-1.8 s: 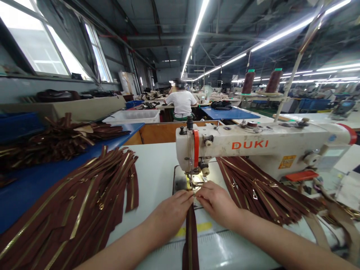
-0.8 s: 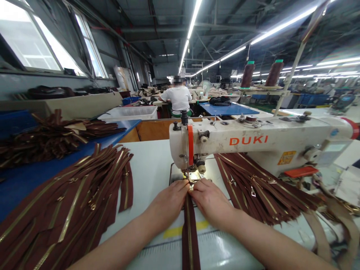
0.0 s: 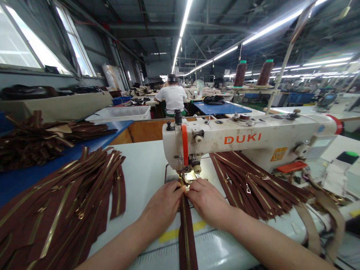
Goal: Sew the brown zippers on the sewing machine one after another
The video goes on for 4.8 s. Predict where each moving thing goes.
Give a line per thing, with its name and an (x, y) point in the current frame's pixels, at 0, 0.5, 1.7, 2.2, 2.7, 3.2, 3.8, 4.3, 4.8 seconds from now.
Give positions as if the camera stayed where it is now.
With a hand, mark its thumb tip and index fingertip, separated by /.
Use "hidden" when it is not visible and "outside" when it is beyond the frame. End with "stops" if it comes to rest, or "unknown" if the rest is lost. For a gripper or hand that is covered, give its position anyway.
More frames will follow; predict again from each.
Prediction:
brown zipper with gold teeth: (186, 231) (186, 230) (193, 244) (195, 252) (191, 246) (190, 240) (190, 236) stops
left hand: (180, 195)/(187, 194) (179, 193)/(187, 190) (192, 247)/(205, 238) (191, 255)/(205, 247) (184, 220)/(194, 217) (183, 219)/(195, 215) (182, 219)/(196, 214) (182, 219)/(195, 217) (181, 222)/(194, 215)
right hand: (188, 198)/(189, 200) (189, 196)/(188, 197) (198, 224)/(193, 230) (196, 226)/(189, 226) (197, 229)/(191, 224) (204, 225)/(196, 223) (200, 225)/(194, 221) (198, 230)/(194, 228) (200, 229)/(193, 224)

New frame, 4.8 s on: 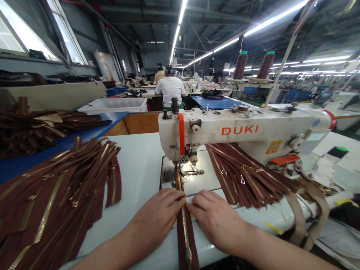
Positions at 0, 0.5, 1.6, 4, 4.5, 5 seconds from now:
brown zipper with gold teeth: (185, 224) (183, 219) (177, 206) (25, 172) stops
brown zipper with gold teeth: hidden hidden hidden hidden (226, 164) (209, 213)
left hand: (176, 210)/(188, 203) (176, 206)/(186, 203) (175, 190)/(182, 185) unknown
right hand: (194, 217)/(187, 212) (192, 213)/(188, 209) (187, 184)/(183, 182) (232, 175)/(227, 174) (221, 168)/(217, 165) (212, 218)/(207, 203)

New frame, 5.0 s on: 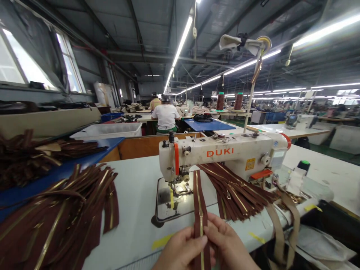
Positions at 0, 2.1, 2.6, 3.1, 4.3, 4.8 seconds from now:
brown zipper with gold teeth: (201, 225) (200, 239) (212, 238) (175, 260) (171, 209) (172, 209)
right hand: (203, 227)/(199, 218) (199, 236)/(195, 247) (202, 206)/(199, 216) (174, 258)/outside (175, 210)/(175, 211) (177, 205)/(174, 206)

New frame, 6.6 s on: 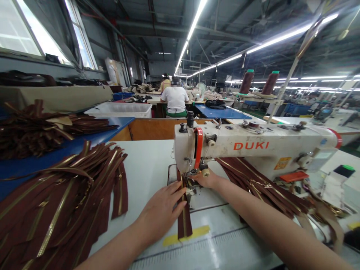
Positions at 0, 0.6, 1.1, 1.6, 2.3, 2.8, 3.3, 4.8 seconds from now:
left hand: (184, 202)/(187, 190) (184, 202)/(187, 191) (186, 200)/(188, 189) (188, 201)/(190, 189) (188, 200)/(190, 189) (188, 201)/(189, 190) (188, 200)/(190, 189) (187, 242)/(197, 234)

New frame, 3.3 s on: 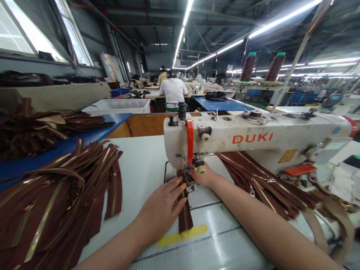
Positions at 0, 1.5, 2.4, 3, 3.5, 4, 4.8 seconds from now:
brown zipper with gold teeth: (184, 193) (182, 194) (183, 195) (183, 193) (183, 192) (182, 184) (181, 178)
left hand: (184, 197)/(187, 186) (182, 244)/(194, 234) (182, 245)/(199, 228) (182, 246)/(197, 229) (183, 246)/(197, 229) (183, 229)/(192, 217) (182, 214)/(188, 199)

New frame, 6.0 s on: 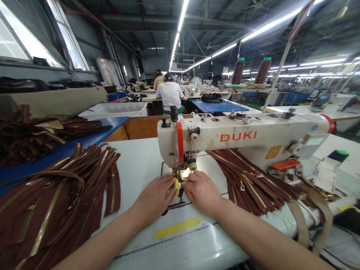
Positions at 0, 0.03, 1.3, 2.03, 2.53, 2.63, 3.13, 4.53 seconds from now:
brown zipper with gold teeth: (175, 173) (175, 173) (162, 186) (181, 247) (122, 224) (127, 226) (116, 230) (119, 229)
left hand: (176, 187)/(178, 180) (175, 187)/(178, 179) (161, 201)/(174, 197) (170, 265)/(168, 250) (108, 225)/(109, 224) (120, 226)/(125, 218) (164, 205)/(172, 208) (164, 207)/(177, 202)
right hand: (183, 187)/(186, 192) (183, 187)/(186, 192) (183, 200)/(181, 206) (206, 219)/(210, 223) (169, 198)/(167, 203) (168, 197)/(169, 201) (177, 189)/(177, 193) (183, 195)/(182, 199)

